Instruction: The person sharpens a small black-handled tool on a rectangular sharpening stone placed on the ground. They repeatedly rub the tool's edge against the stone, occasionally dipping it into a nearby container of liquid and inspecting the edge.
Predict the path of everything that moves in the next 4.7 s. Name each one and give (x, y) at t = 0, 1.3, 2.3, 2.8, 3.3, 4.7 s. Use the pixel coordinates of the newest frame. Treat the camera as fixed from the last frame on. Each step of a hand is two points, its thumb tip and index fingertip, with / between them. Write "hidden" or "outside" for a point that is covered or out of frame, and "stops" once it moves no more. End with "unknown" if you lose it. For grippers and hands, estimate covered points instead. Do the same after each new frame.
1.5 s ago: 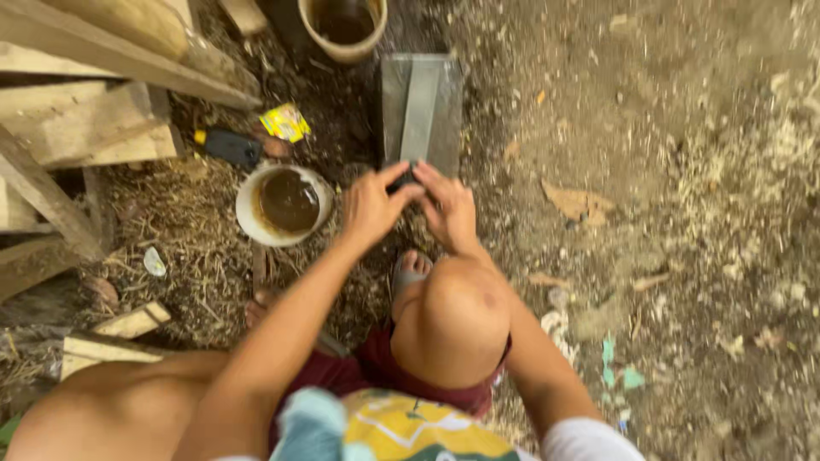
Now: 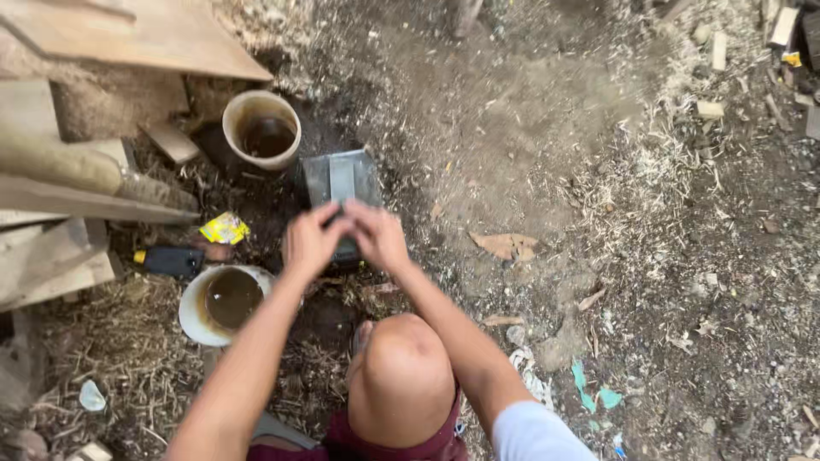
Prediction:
black blade holder with steel blades: (338, 215) (324, 239) (329, 229) (320, 215) (321, 207) hidden
left hand: (346, 228)/(333, 209) (344, 236)/(327, 218) (344, 241)/(327, 223) (334, 235)/(317, 217) (333, 224)/(316, 210) (435, 243)/(441, 239)
right hand: (350, 234)/(343, 212) (346, 243)/(339, 222) (344, 247)/(338, 227) (336, 241)/(329, 222) (337, 234)/(333, 219) (440, 232)/(481, 208)

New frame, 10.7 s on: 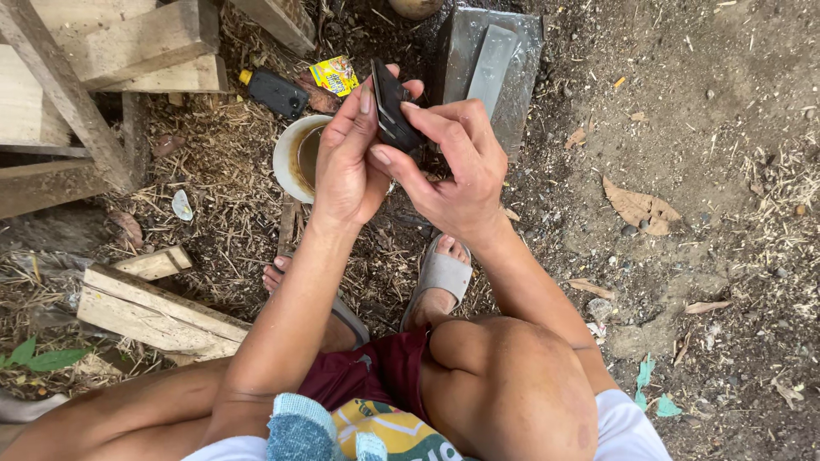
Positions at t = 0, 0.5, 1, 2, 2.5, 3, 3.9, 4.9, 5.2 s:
black blade holder with steel blades: (396, 110) (411, 86) (463, 127) (452, 125) (462, 82) (464, 108) (454, 102) (447, 130) (443, 82)
left hand: (367, 99)/(395, 68) (377, 109)/(372, 66) (450, 153)/(453, 117) (471, 137)/(456, 108) (471, 117)/(453, 87) (478, 139)/(457, 108) (474, 124)/(451, 91) (468, 121)/(450, 82) (470, 105)/(458, 74)
right hand: (378, 156)/(415, 111) (436, 114)/(441, 88) (493, 157)/(500, 138) (467, 151)/(473, 126) (473, 124)/(480, 101) (475, 150)/(481, 123) (474, 134)/(479, 106) (464, 132)/(465, 106) (468, 114)/(468, 94)

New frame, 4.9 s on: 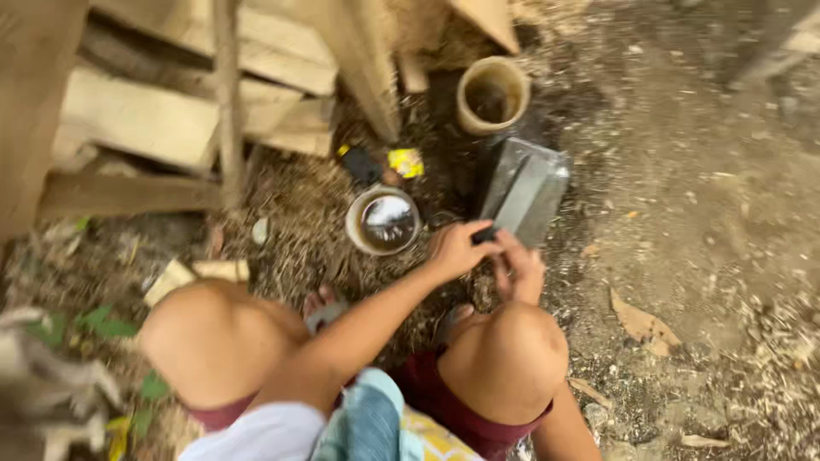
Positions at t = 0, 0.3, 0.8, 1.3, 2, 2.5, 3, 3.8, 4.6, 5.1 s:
black blade holder with steel blades: (484, 236) (486, 202) (480, 249) (485, 247) (497, 213) (489, 259) (501, 231) (488, 262) (481, 279) (492, 256)
left hand: (501, 232)/(491, 204) (504, 221)/(498, 199) (507, 241)/(497, 214) (511, 238)/(498, 210) (512, 229)/(499, 203) (512, 248)/(501, 221) (517, 242)/(505, 214) (511, 251)/(500, 226) (501, 274)/(490, 246) (508, 257)/(499, 233)
right hand: (497, 240)/(500, 221) (502, 228)/(504, 214) (500, 248)/(501, 229) (502, 246)/(507, 225) (510, 232)/(515, 211) (508, 250)/(514, 229) (518, 239)/(520, 218) (507, 256)/(514, 236) (498, 281)/(503, 258) (505, 269)/(507, 250)

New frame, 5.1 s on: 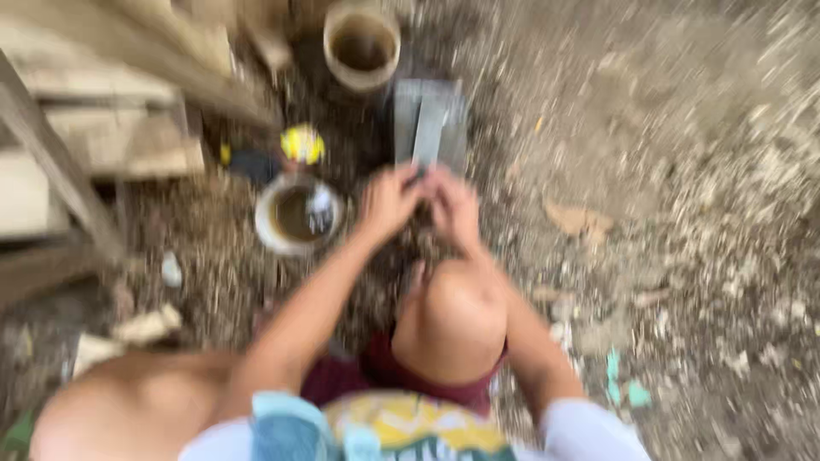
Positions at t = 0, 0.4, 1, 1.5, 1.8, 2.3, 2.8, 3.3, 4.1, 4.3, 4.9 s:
black blade holder with steel blades: (414, 179) (414, 192) (419, 96) (414, 128) (410, 118) (410, 134) (410, 176) (413, 195) (397, 110) (395, 132) (393, 130)
left hand: (430, 175)/(414, 152) (433, 170)/(416, 146) (435, 141)/(418, 116) (437, 150)/(417, 124) (424, 144)/(404, 119) (423, 160)/(404, 137) (432, 173)/(413, 151) (432, 176)/(415, 151) (414, 140)/(396, 117) (414, 144)/(395, 120) (413, 153)/(395, 130)
right hand: (431, 187)/(427, 168) (431, 178)/(429, 156) (434, 150)/(432, 125) (434, 161)/(432, 134) (426, 155)/(427, 135) (422, 171)/(423, 147) (428, 183)/(430, 159) (423, 187)/(427, 163) (408, 151)/(410, 131) (410, 155)/(408, 134) (412, 162)/(410, 139)

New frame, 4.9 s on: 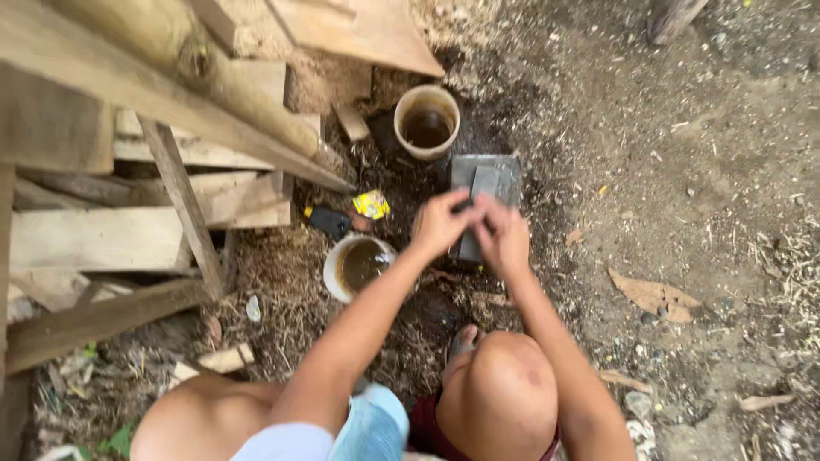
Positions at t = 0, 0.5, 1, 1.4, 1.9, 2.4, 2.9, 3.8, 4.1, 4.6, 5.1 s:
black blade holder with steel blades: (463, 205) (454, 244) (452, 280) (450, 258) (454, 267) (462, 218) (472, 193) (482, 175) (472, 220) (472, 193) (472, 176)
left hand: (480, 226)/(465, 204) (472, 244)/(459, 222) (473, 257)/(459, 235) (472, 246)/(459, 224) (476, 251)/(464, 228) (480, 224)/(470, 199) (485, 216)/(474, 190) (489, 212)/(479, 192) (487, 230)/(477, 206) (483, 227)/(472, 204) (485, 214)/(474, 192)
right hand: (478, 233)/(478, 213) (468, 252)/(468, 231) (467, 266)/(466, 242) (469, 255)/(468, 233) (472, 256)/(471, 235) (476, 232)/(476, 210) (482, 223)/(484, 205) (485, 220)/(489, 205) (485, 232)/(484, 212) (482, 232)/(481, 215) (480, 219)/(479, 201)

